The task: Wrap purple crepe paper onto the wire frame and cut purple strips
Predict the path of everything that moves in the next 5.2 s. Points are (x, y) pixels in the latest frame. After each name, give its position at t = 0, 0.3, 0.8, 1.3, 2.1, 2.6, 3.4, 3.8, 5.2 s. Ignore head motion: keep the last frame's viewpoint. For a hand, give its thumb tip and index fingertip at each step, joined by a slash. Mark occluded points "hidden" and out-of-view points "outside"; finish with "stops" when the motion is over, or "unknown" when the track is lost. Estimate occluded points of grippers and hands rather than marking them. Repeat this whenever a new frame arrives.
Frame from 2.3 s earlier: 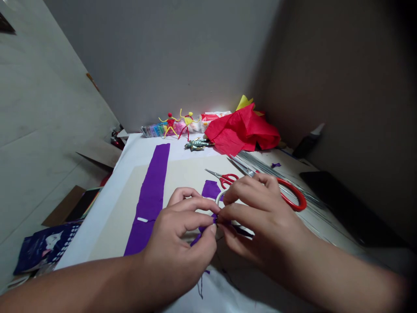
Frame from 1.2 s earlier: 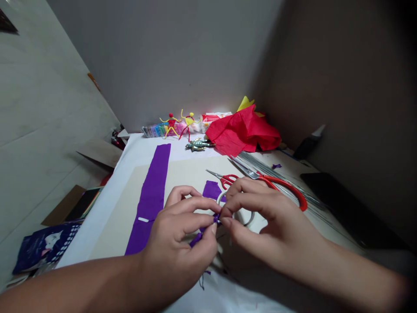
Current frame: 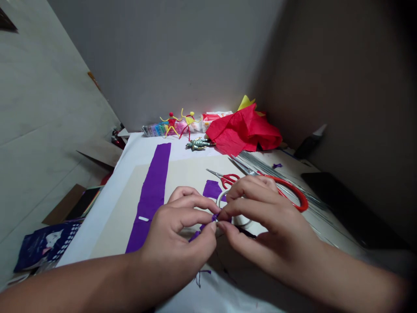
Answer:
wire figure frame wrapped in purple crepe paper: (208, 224) (209, 225) (210, 224) (213, 220) (207, 217) (207, 215) (209, 213) (207, 214) (210, 218)
left hand: (213, 219)/(226, 236) (214, 220)/(228, 237) (211, 220)/(226, 233) (211, 216)/(226, 226) (199, 207)/(207, 218) (200, 209)/(209, 212) (213, 214)/(226, 210) (214, 223)/(225, 217) (213, 210)/(225, 208)
right hand: (228, 222)/(224, 225) (229, 217)/(224, 227) (235, 215)/(231, 223) (229, 221)/(228, 219) (231, 193)/(221, 188) (221, 211)/(220, 191) (222, 213)/(226, 192) (223, 214)/(228, 193) (223, 207)/(228, 194)

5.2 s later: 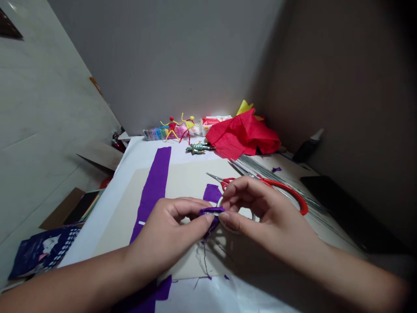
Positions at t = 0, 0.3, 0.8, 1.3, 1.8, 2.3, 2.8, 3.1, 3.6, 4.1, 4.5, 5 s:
left hand: (214, 216)/(225, 214) (215, 217)/(223, 217) (216, 223)/(220, 225) (216, 224)/(222, 224) (216, 225)/(221, 227) (214, 224)/(217, 229) (213, 225)/(220, 231) (213, 225)/(223, 232) (212, 226)/(223, 232) (212, 224)/(224, 229) (213, 224)/(223, 228) (216, 232)/(220, 231)
right hand: (223, 213)/(228, 200) (233, 222)/(225, 223) (227, 218)/(223, 222) (228, 223)/(226, 230) (228, 223)/(225, 232) (225, 221)/(223, 231) (225, 224)/(221, 231) (226, 226)/(222, 232) (225, 226)/(224, 233) (226, 222)/(225, 232) (222, 223)/(226, 226) (227, 223)/(228, 232)

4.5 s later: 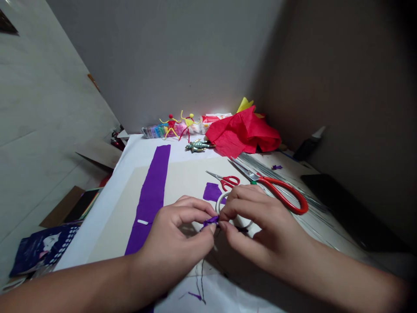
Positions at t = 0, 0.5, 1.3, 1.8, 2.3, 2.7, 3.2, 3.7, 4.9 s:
left hand: (212, 224)/(222, 229) (215, 233)/(219, 232) (211, 226)/(219, 229) (212, 225)/(216, 226) (213, 224)/(216, 225) (212, 226)/(217, 229) (212, 225)/(221, 224) (215, 225)/(221, 228) (216, 224)/(220, 221)
right hand: (221, 223)/(225, 226) (227, 224)/(227, 232) (227, 223)/(227, 231) (225, 219)/(223, 224) (225, 217)/(221, 224) (225, 221)/(225, 230) (228, 220)/(220, 225) (231, 223)/(225, 231) (224, 224)/(221, 233)

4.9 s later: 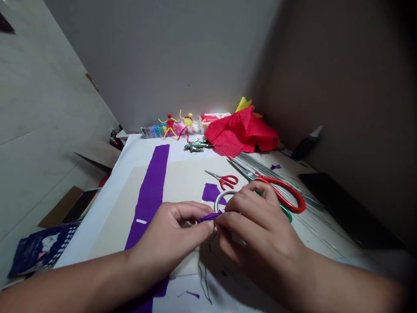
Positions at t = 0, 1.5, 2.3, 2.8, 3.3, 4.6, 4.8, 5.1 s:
wire figure frame wrapped in purple crepe paper: (209, 221) (208, 223) (208, 222) (208, 221) (205, 222) (201, 222) (205, 217) (207, 217)
left hand: (214, 223)/(217, 219) (218, 225)/(224, 213) (216, 225)/(224, 219) (217, 219)/(223, 215) (213, 230)/(218, 231) (208, 225)/(212, 224) (210, 221)/(216, 217) (215, 222)/(221, 220)
right hand: (221, 222)/(219, 231) (224, 218)/(220, 223) (221, 217)/(219, 225) (225, 213)/(220, 222) (216, 220)/(216, 216) (221, 232)/(217, 234) (230, 214)/(220, 207) (224, 213)/(219, 208)

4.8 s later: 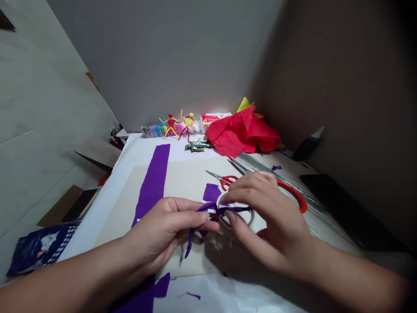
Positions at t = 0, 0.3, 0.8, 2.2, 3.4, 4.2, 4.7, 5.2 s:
left hand: (213, 220)/(219, 217) (218, 222)/(223, 220) (216, 215)/(220, 208) (215, 216)/(223, 211) (214, 224)/(219, 223) (215, 225)/(215, 227) (213, 223)/(213, 224) (214, 223)/(217, 226)
right hand: (233, 213)/(224, 207) (227, 213)/(221, 208) (221, 212)/(224, 203) (231, 220)/(225, 222) (223, 220)/(222, 228) (225, 220)/(225, 230) stops

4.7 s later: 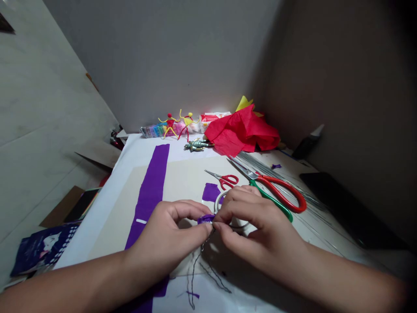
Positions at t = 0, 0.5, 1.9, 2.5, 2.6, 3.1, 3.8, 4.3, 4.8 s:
left hand: (211, 224)/(211, 224) (212, 223)/(215, 226) (208, 228)/(210, 232) (209, 226)/(215, 229) (208, 227)/(214, 230) (211, 220)/(213, 223) (216, 225)/(217, 223) stops
right hand: (221, 221)/(221, 232) (222, 220)/(223, 233) (221, 224)/(217, 233) (219, 222)/(219, 230) (221, 221)/(220, 228) (233, 191)/(225, 194) (214, 229)/(219, 219) (216, 215)/(214, 202) (220, 220)/(212, 221)

